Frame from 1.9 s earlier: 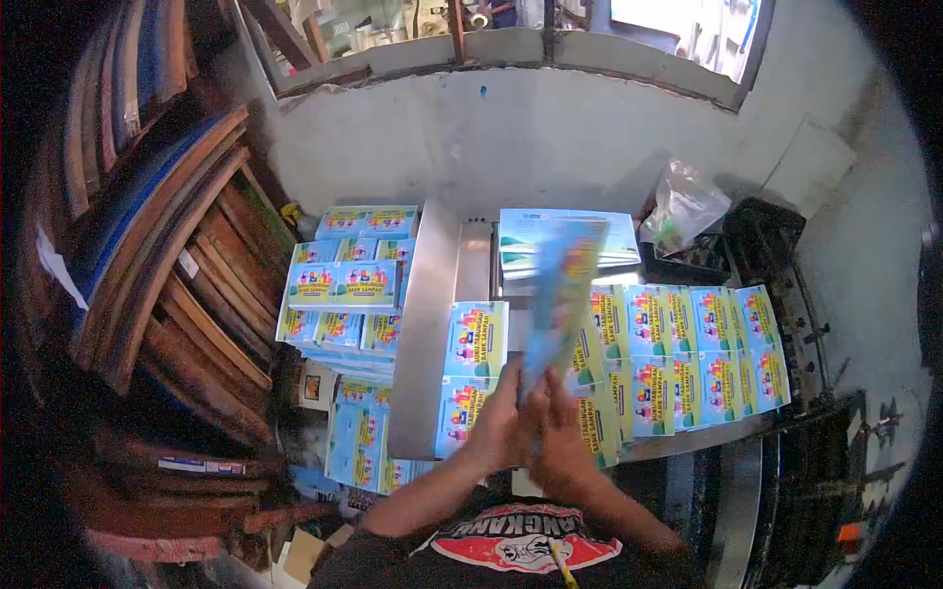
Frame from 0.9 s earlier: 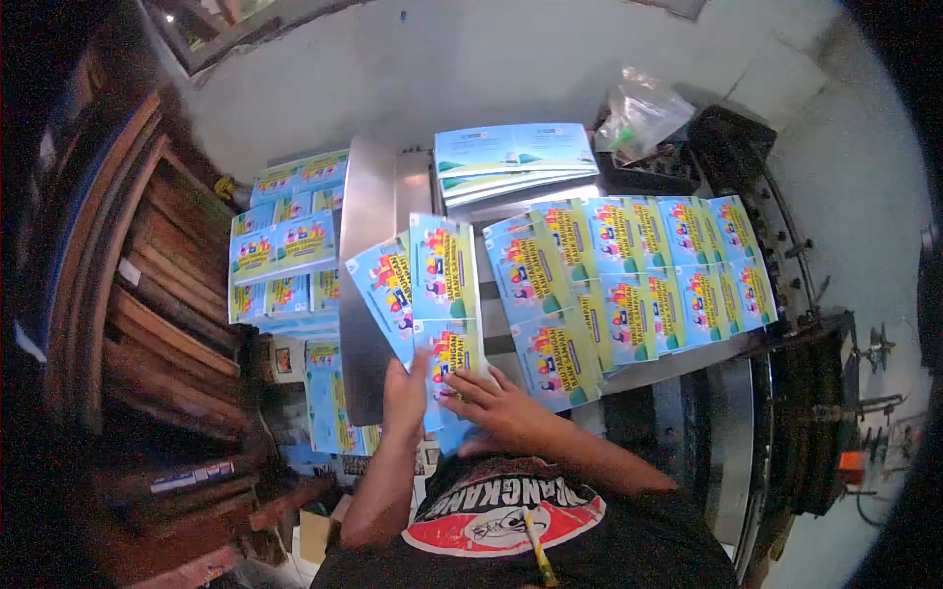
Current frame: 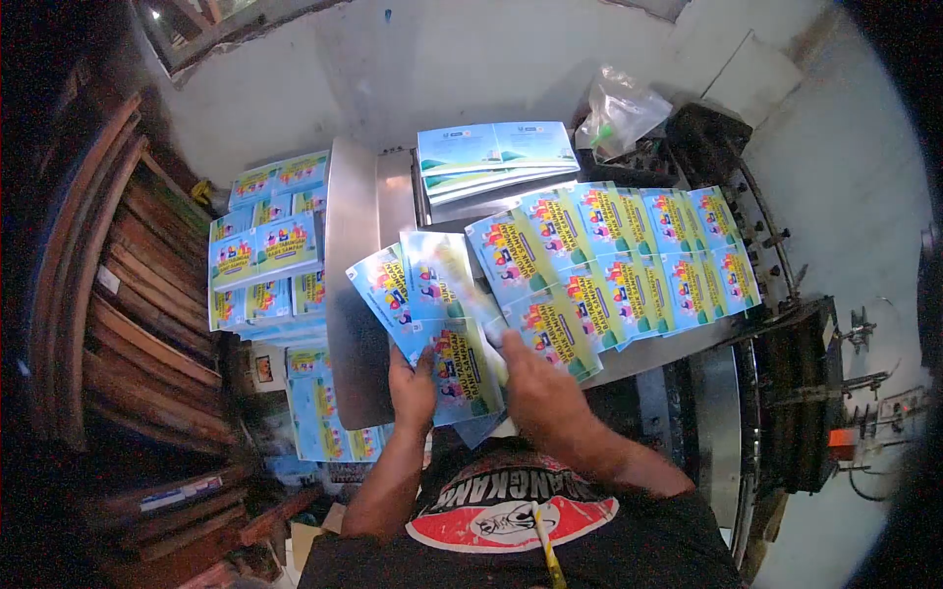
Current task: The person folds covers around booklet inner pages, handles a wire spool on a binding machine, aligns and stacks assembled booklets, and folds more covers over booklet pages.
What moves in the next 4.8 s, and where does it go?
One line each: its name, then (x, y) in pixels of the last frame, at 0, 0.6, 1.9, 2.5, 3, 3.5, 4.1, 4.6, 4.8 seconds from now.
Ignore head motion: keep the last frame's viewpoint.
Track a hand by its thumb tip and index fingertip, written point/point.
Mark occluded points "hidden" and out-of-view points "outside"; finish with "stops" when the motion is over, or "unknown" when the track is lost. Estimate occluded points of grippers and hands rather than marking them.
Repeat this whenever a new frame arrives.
stack of blue illustrated booklets: (435, 336) (446, 336) (461, 325) (468, 318) (449, 320) (494, 327) (492, 325) (514, 312) (520, 313)
left hand: (430, 348)/(419, 333) (441, 350)/(425, 330) (464, 338)/(449, 323) (473, 330)/(461, 318) (435, 330)/(431, 308) (488, 329)/(485, 324) (491, 328)/(485, 328) (513, 322)/(500, 313) unknown
right hand: (520, 375)/(514, 338) (528, 335)/(537, 305) (508, 338)/(519, 318) (528, 344)/(525, 333) (561, 396)/(563, 346) (573, 314)/(584, 284) (544, 304)/(557, 270) (539, 349)/(541, 310) (669, 269)/(695, 259)

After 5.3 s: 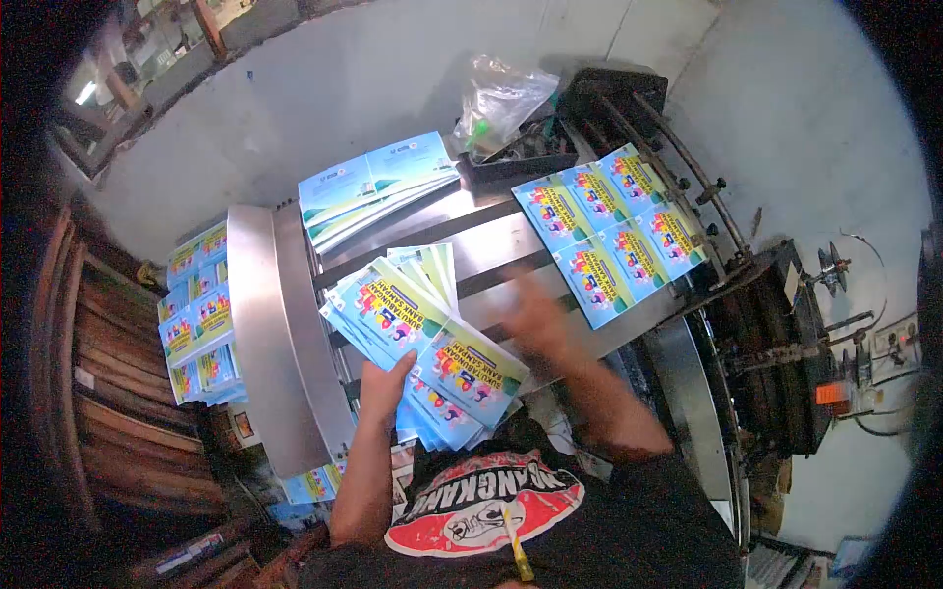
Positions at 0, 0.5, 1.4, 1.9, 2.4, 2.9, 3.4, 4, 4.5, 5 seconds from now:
stack of blue illustrated booklets: (423, 346) (450, 336) (465, 326) (443, 315) (449, 356) (444, 360) (452, 366) stops
left hand: (413, 353)/(404, 342) (441, 343)/(428, 330) (465, 333)/(448, 322) (448, 326)/(420, 286) (456, 379)/(453, 337) (365, 423)/(342, 380) (402, 421)/(339, 386) (389, 425)/(349, 384) (534, 347)/(522, 326) (453, 380)/(440, 349)
right hand: (494, 308)/(511, 274) (502, 328)/(508, 301) (619, 249)/(624, 231) (524, 360)/(510, 313) (509, 361)/(474, 308) (545, 344)/(519, 290) (529, 357)/(544, 293) (526, 351)/(523, 320) (523, 348)/(529, 321) (518, 346)/(525, 319)

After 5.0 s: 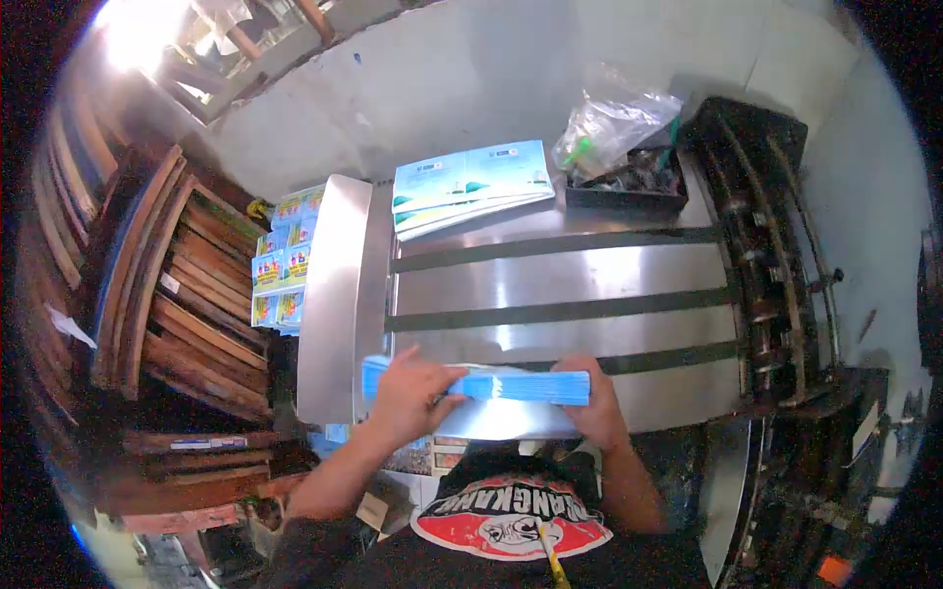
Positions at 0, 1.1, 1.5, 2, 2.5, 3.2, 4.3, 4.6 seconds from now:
stack of blue illustrated booklets: (479, 384) (232, 337) (293, 196) (465, 191) stops
stack of blue illustrated booklets: (471, 186) (466, 214) (468, 264) (590, 461) (553, 368) (550, 368) (538, 380) (538, 387)
left hand: (462, 404)/(461, 372) (228, 404)/(222, 402) (269, 254)/(263, 236) (441, 182)/(438, 181) (424, 358)/(463, 299) (466, 383)/(454, 318) (522, 407)/(521, 346) (553, 418)/(559, 353)
right hand: (549, 393)/(565, 369) (461, 226)/(454, 178) (455, 266)/(447, 253) (599, 503)/(614, 455) (538, 367)/(533, 355) (607, 428)/(662, 354) (599, 425)/(636, 378) (618, 432)/(675, 387)

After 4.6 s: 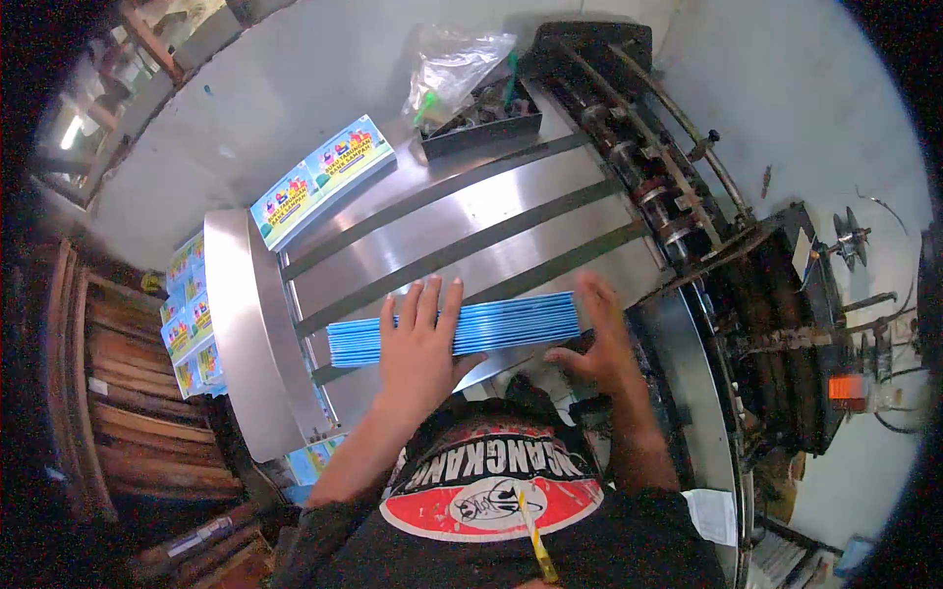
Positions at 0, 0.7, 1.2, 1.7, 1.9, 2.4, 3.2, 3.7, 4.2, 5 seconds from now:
stack of blue illustrated booklets: (454, 330) (435, 336) (442, 332) (452, 333) (451, 332) (461, 333) (466, 329) (459, 331) (462, 329) (457, 336)
left hand: (480, 353)/(457, 283) (463, 345)/(458, 285) (462, 343)/(486, 295) (468, 344)/(496, 314) (470, 347)/(494, 319) (473, 360)/(495, 317) (482, 367)/(504, 309) (479, 358)/(499, 312) (484, 362)/(494, 311) (476, 357)/(495, 313)
right hand: (550, 338)/(585, 273) (541, 316)/(546, 301) (554, 311)/(554, 299) (552, 325)/(555, 311) (546, 321)/(551, 312) (566, 316)/(569, 295) (556, 321)/(580, 324) (559, 314)/(569, 316) (582, 299)/(583, 306) (562, 311)/(570, 295)

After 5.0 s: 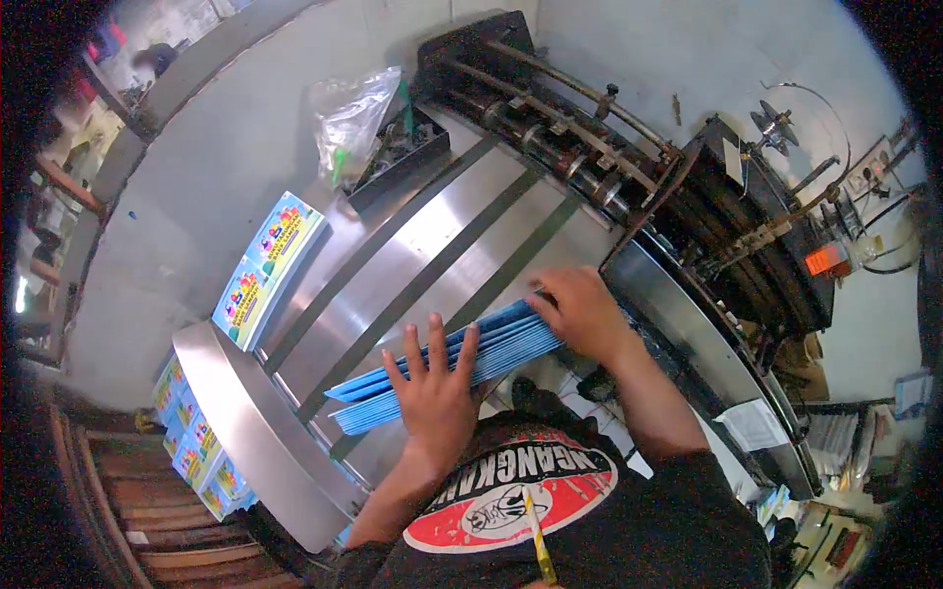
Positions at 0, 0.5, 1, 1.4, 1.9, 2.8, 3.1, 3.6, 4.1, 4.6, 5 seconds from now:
stack of blue illustrated booklets: (446, 365) (448, 369) (452, 363) (452, 349) (465, 353) (455, 352) (456, 360) (451, 359) (448, 359) stops
left hand: (471, 377)/(473, 331) (480, 381)/(472, 331) (482, 385)/(470, 329) (476, 377)/(468, 318) (482, 380)/(472, 324) (488, 395)/(475, 334) (484, 386)/(476, 327) (483, 384)/(475, 325) (478, 384)/(470, 324) (475, 378)/(472, 328) (467, 375)/(467, 326)
right hand: (532, 305)/(533, 288) (524, 293)/(525, 286) (522, 286)/(521, 279) (552, 285)/(539, 276) (542, 294)/(532, 312) (526, 293)/(516, 303) (543, 272)/(553, 241) (529, 346)/(518, 315) (522, 322)/(528, 299) (513, 316)/(526, 309) (513, 309)/(511, 303)

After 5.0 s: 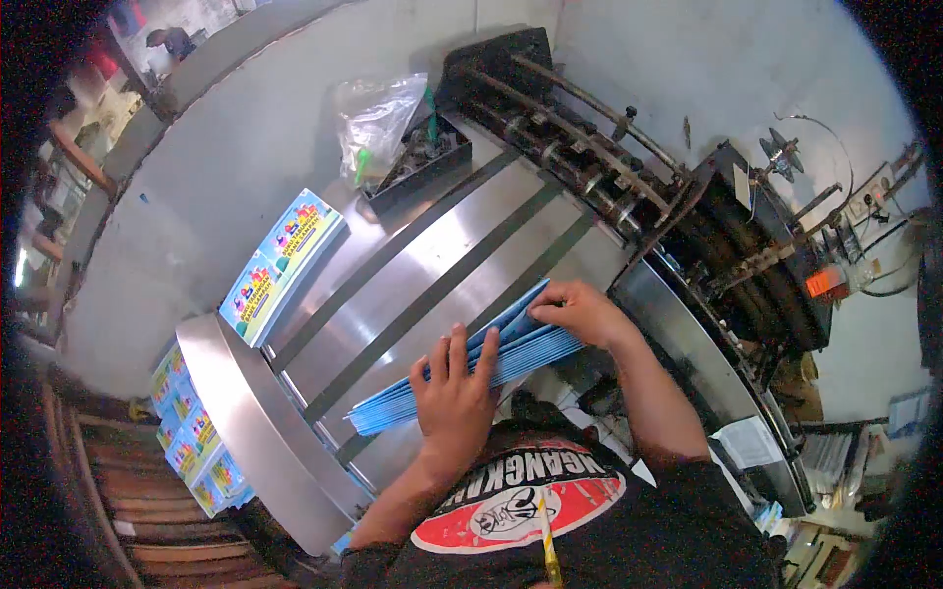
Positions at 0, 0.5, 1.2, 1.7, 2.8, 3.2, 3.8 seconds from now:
stack of blue illustrated booklets: (463, 364) (467, 358) (469, 368) (536, 453) (764, 482) (722, 506) (701, 521)
left hand: (488, 381)/(492, 332) (490, 379)/(485, 330) (408, 424)/(340, 385) (459, 476)/(442, 453) (646, 439)/(625, 431) (635, 434)/(616, 424) (642, 527)/(633, 519)
right hand: (535, 318)/(531, 313) (570, 336)/(578, 279) (545, 355)/(549, 298) (603, 440)/(619, 410) (757, 508)/(764, 495) (715, 515)/(718, 505) (686, 537)/(701, 522)

